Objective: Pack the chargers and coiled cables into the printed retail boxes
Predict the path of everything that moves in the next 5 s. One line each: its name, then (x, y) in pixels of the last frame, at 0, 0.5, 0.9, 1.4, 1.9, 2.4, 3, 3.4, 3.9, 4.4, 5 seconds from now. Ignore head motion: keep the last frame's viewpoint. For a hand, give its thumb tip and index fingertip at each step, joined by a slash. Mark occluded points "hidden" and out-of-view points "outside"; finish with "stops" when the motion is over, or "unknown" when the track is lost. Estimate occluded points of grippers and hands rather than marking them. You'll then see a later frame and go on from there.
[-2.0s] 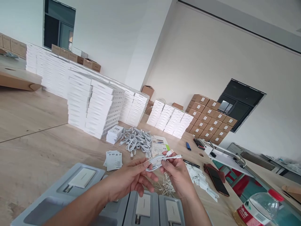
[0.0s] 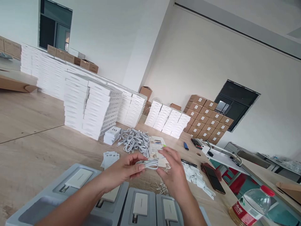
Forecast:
white coiled cable: (149, 164) (146, 166) (144, 161) (146, 161) (146, 159) (147, 171) (147, 162) (146, 164) (150, 162) outside outside
left hand: (147, 164)/(148, 163) (146, 170)/(151, 160) (144, 164)/(147, 159) (146, 160)/(144, 162) (146, 161)/(145, 160) (147, 163)/(144, 174) (144, 156)/(143, 164) (146, 157)/(143, 167) (145, 158)/(146, 164) (129, 144)/(130, 152) (120, 193)/(122, 179)
right hand: (158, 165)/(157, 152) (159, 167)/(153, 166) (157, 164)/(152, 158) (153, 162)/(156, 166) (154, 160)/(156, 165) (156, 168)/(154, 170) (154, 161)/(153, 169) (153, 160)/(151, 165) (150, 167)/(151, 155) outside outside

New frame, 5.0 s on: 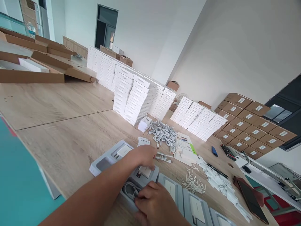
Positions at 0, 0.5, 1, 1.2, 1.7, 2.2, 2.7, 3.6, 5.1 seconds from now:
white coiled cable: (132, 190) (134, 199) stops
white coiled cable: (163, 157) (161, 158) (177, 154) (182, 153) (184, 154) (185, 149) (181, 152) (179, 152) (107, 163)
left hand: (153, 171)/(154, 160) (158, 154)/(157, 151) (177, 152)/(174, 157) (180, 149)/(174, 159) (182, 150)/(170, 159) (182, 152)/(172, 160) (180, 154)/(177, 145) (174, 152)/(174, 156) (107, 160)/(109, 161)
right hand: (135, 224)/(137, 214) (169, 156)/(165, 159) (187, 153)/(183, 154) (192, 154)/(189, 156) (190, 148)/(186, 150) (193, 152)/(191, 145) (187, 153)/(185, 149) (186, 152)/(183, 157) (222, 162)/(216, 154)

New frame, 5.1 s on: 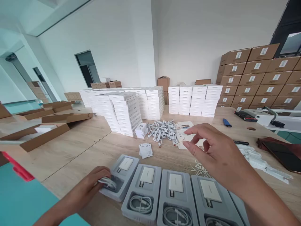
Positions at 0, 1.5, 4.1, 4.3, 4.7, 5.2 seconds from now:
printed white and green retail box: (186, 133) (186, 133) (180, 133) (164, 154) (175, 175) (178, 183)
right hand: (188, 141)/(185, 136) (181, 157)/(176, 151) (193, 129)/(193, 138) (185, 145)/(189, 154) (194, 155)/(188, 147) (193, 163)/(193, 163)

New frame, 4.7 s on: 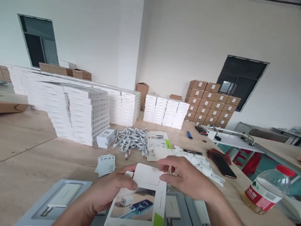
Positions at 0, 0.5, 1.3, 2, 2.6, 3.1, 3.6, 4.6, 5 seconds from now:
printed white and green retail box: (139, 202) (141, 212) (140, 223) outside outside (155, 214) (147, 219) outside outside
gray tray with charger and cable: (174, 210) (174, 210) (174, 210) (174, 210) outside outside outside stops
gray tray with charger and cable: (200, 212) (200, 212) (200, 212) (200, 212) outside outside stops
left hand: (135, 188)/(146, 166) (141, 188)/(148, 173) (143, 206)/(151, 196) (158, 221)/(164, 218) (154, 215)/(159, 210) (153, 188)/(156, 182) (145, 202)/(158, 190) (150, 187)/(146, 201) (152, 194)/(148, 211)
right hand: (162, 174)/(157, 165) (160, 182)/(160, 183) (162, 208)/(159, 212) (179, 181)/(174, 170) outside/(185, 197) (202, 189)/(198, 176) (188, 167)/(190, 166) (156, 191)/(151, 186) (153, 190)/(150, 193)

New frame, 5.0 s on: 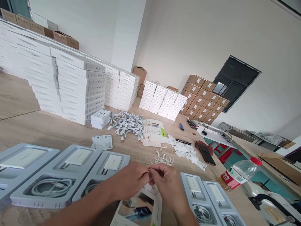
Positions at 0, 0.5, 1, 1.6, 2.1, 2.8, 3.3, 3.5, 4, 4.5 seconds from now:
printed white and green retail box: (139, 210) (139, 210) (139, 210) (139, 210) (138, 198) (136, 201) (134, 203) (132, 200) (137, 198) (140, 196)
small white hang tab: (150, 179) (151, 178) (152, 178) (149, 172) (156, 164) (150, 170) (149, 170) (147, 169) (148, 167) (152, 169)
left hand: (149, 174)/(145, 187) (147, 173)/(140, 182) (146, 174)/(138, 181) (147, 165)/(135, 170) (145, 168)/(147, 163) (142, 170)/(143, 171) (143, 171)/(145, 170) (141, 169)/(144, 169) (149, 171)/(145, 170) (149, 172)/(147, 170)
right hand: (150, 171)/(147, 173) (151, 170)/(152, 173) (155, 171)/(155, 175) (161, 163)/(157, 164) (162, 164)/(159, 166) (158, 170)/(153, 169) (157, 172)/(150, 172) (155, 173)/(149, 174) (157, 169)/(154, 165) (157, 173)/(157, 158)

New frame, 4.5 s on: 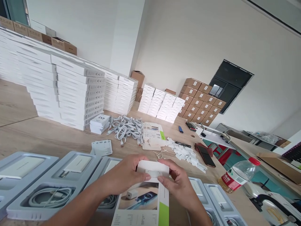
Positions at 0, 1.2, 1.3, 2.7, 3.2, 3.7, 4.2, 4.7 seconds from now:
printed white and green retail box: (142, 201) (149, 199) (149, 199) (147, 184) (148, 183) (148, 180) (151, 185) (146, 194)
left hand: (150, 176)/(148, 174) (154, 169)/(156, 170) (154, 169)/(157, 168) unknown
right hand: (159, 177)/(158, 162) (163, 171)/(163, 166) (164, 171)/(163, 166) (171, 161)/(165, 152) (156, 180)/(150, 172) (162, 167)/(159, 155) (168, 163)/(166, 150) (169, 161)/(165, 158)

